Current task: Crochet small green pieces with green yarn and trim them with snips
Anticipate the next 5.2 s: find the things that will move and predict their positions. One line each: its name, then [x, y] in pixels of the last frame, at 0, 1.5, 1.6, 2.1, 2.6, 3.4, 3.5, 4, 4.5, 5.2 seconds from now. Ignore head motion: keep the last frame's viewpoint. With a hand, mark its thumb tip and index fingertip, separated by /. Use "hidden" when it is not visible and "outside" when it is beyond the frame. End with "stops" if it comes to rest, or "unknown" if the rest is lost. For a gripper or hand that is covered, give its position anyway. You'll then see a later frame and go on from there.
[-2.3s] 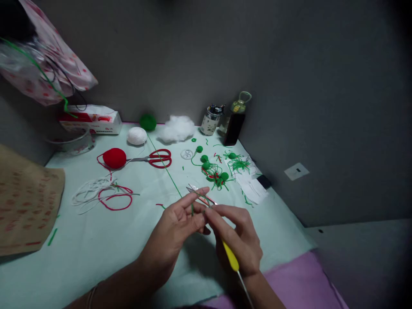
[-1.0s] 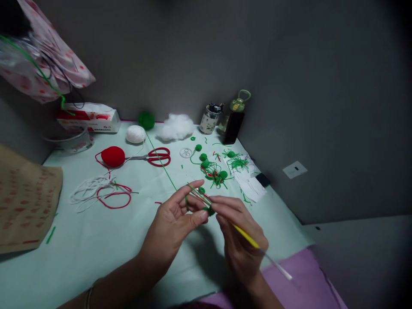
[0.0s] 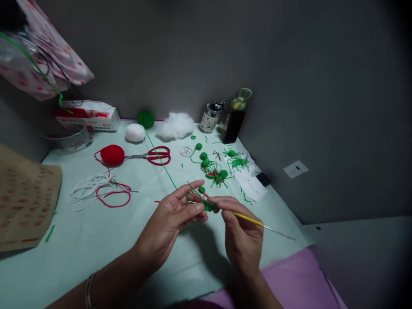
yellow-handled crochet hook: [247, 220] [260, 247] [240, 263] [257, 219] [259, 224] [242, 210] [240, 207] [235, 202] [237, 203] [246, 226]
left hand: [207, 201]/[204, 181] [207, 207]/[204, 184] [209, 208]/[205, 182] [208, 206]/[210, 185] [205, 201]/[210, 189] [212, 208]/[208, 184] [212, 210]/[204, 182] [209, 202]/[208, 186] [207, 198]/[207, 184] [208, 203]/[206, 183]
right hand: [221, 209]/[218, 206] [225, 223]/[215, 216] [215, 227]/[205, 221] [234, 211]/[223, 209] [232, 213]/[223, 207] [221, 202]/[216, 201] [217, 200]/[212, 198] [212, 203]/[215, 199] [214, 201]/[214, 197] [216, 205]/[210, 198]

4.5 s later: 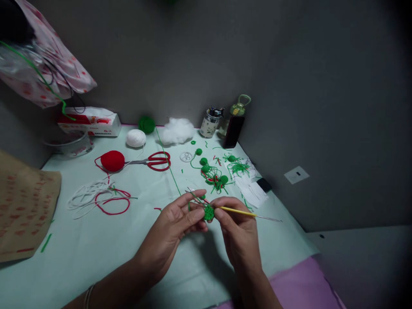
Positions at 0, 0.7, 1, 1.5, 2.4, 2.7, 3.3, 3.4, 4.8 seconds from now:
yellow-handled crochet hook: [238, 212] [248, 237] [245, 205] [253, 213] [262, 224] [238, 252] [247, 222] [230, 257] [260, 227]
small green crochet piece with working yarn: [209, 213] [210, 213] [209, 215] [206, 217] [206, 217] [201, 218] [206, 216] [206, 217] [205, 219]
left hand: [207, 207]/[207, 192] [209, 212]/[206, 191] [208, 209]/[208, 191] [204, 208]/[205, 190] [209, 211]/[207, 189] [211, 214]/[207, 190] [212, 214]/[207, 192] [212, 214]/[210, 194] [204, 207]/[207, 196]
right hand: [215, 210]/[214, 205] [217, 213]/[211, 207] [233, 202]/[223, 204] [233, 210]/[222, 210] [236, 217]/[225, 217] [213, 225]/[205, 216] [218, 216]/[210, 211] [212, 223]/[203, 214] [235, 221]/[223, 218]

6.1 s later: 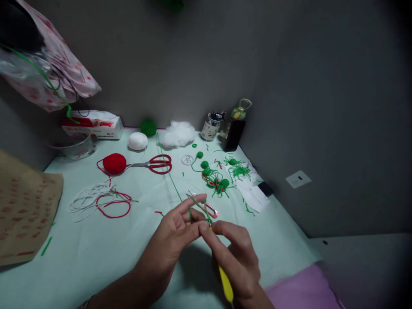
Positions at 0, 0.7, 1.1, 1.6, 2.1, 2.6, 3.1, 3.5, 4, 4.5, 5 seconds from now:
yellow-handled crochet hook: [225, 280] [254, 226] [247, 212] [248, 213] [251, 210] [249, 222] [285, 264] outside outside outside outside
small green crochet piece with working yarn: [209, 222] [207, 223] [212, 234] [208, 226] [210, 231] [218, 233] [233, 274] outside outside outside outside
left hand: [210, 217]/[207, 194] [218, 226]/[208, 191] [223, 243]/[219, 200] [222, 236]/[211, 190] [219, 239]/[220, 201] [232, 253]/[219, 200] [247, 272]/[234, 209] outside/[226, 277] outside/[217, 286] outside/[210, 282] outside/[208, 284]
right hand: [210, 239]/[202, 229] [233, 223]/[222, 222] [239, 212]/[231, 222] [237, 212]/[227, 215] [245, 209]/[236, 218] [234, 218]/[224, 217] [253, 254]/[242, 250] outside outside outside outside

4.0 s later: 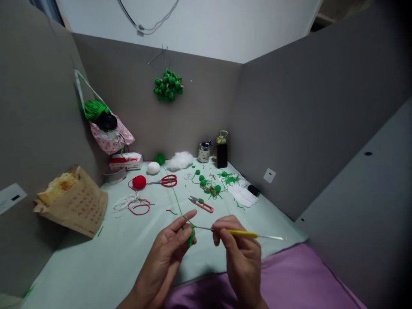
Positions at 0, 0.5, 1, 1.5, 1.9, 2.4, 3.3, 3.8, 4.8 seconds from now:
yellow-handled crochet hook: [241, 233] [207, 269] [226, 237] [216, 251] [219, 228] [222, 237] [222, 239] [229, 239] [229, 237]
small green crochet piece with working yarn: [191, 237] [192, 251] [185, 244] [191, 244] [191, 245] [184, 244] [183, 244] [182, 243] [185, 245]
left hand: [196, 226]/[196, 210] [193, 228]/[194, 212] [192, 231]/[195, 219] [194, 228]/[192, 213] [193, 229]/[189, 210] [192, 229]/[194, 216] [191, 230]/[192, 215] [191, 229]/[192, 215] [193, 230]/[195, 219]
right hand: [217, 229]/[209, 230] [199, 247]/[190, 238] [208, 233]/[201, 230] [200, 238]/[192, 233] [205, 225]/[199, 226] [205, 232]/[197, 227] [204, 237]/[196, 235] [214, 235]/[202, 235] [214, 233]/[202, 235]

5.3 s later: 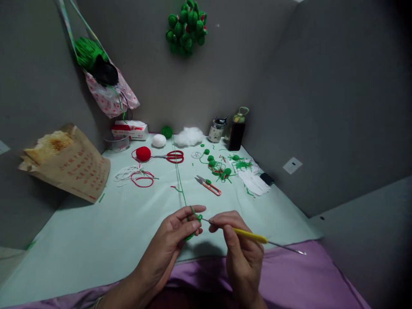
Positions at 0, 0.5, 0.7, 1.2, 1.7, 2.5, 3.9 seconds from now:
yellow-handled crochet hook: [248, 235] [246, 233] [225, 264] [240, 226] [245, 228] [220, 260] [214, 264]
small green crochet piece with working yarn: [192, 233] [200, 233] [199, 234] [198, 237] [198, 223] [192, 237] hidden
left hand: [203, 220]/[205, 207] [208, 224]/[202, 195] [211, 224]/[205, 198] [208, 224]/[206, 201] [205, 219]/[200, 194] [203, 215]/[203, 197] [204, 215]/[198, 190]
right hand: [226, 224]/[214, 225] [222, 227]/[209, 227] [211, 235]/[202, 224] [217, 221]/[206, 223] [220, 221]/[209, 223] [210, 229]/[199, 221] [209, 229]/[199, 219]

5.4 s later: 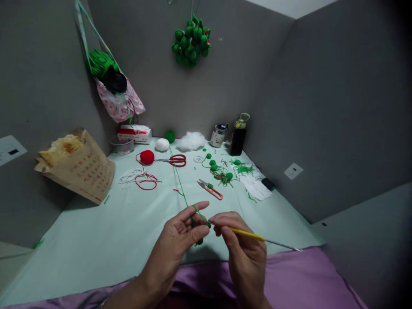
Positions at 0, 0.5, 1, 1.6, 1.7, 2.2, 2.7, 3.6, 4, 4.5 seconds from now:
yellow-handled crochet hook: [246, 234] [244, 245] [247, 227] [226, 257] [249, 241] [251, 213] [259, 233] [260, 237] [260, 237] [247, 234]
small green crochet piece with working yarn: [200, 239] [207, 226] [202, 240] [208, 245] [208, 245] [203, 239] [206, 222] [206, 226] [206, 227] [203, 242]
left hand: [213, 225]/[208, 202] [213, 221]/[205, 196] [217, 223]/[215, 203] [214, 216]/[208, 194] [213, 217]/[212, 200] [216, 230]/[209, 198] [215, 225]/[209, 198] [214, 227]/[204, 192] [216, 226]/[206, 192] [219, 232]/[200, 189]
right hand: [219, 225]/[211, 225] [221, 228]/[212, 225] [224, 219]/[216, 220] [216, 230]/[209, 223] [225, 227]/[218, 220] [236, 209]/[227, 209] [236, 225]/[227, 226] [235, 230]/[225, 233] [234, 230]/[225, 231] [224, 228]/[217, 229]

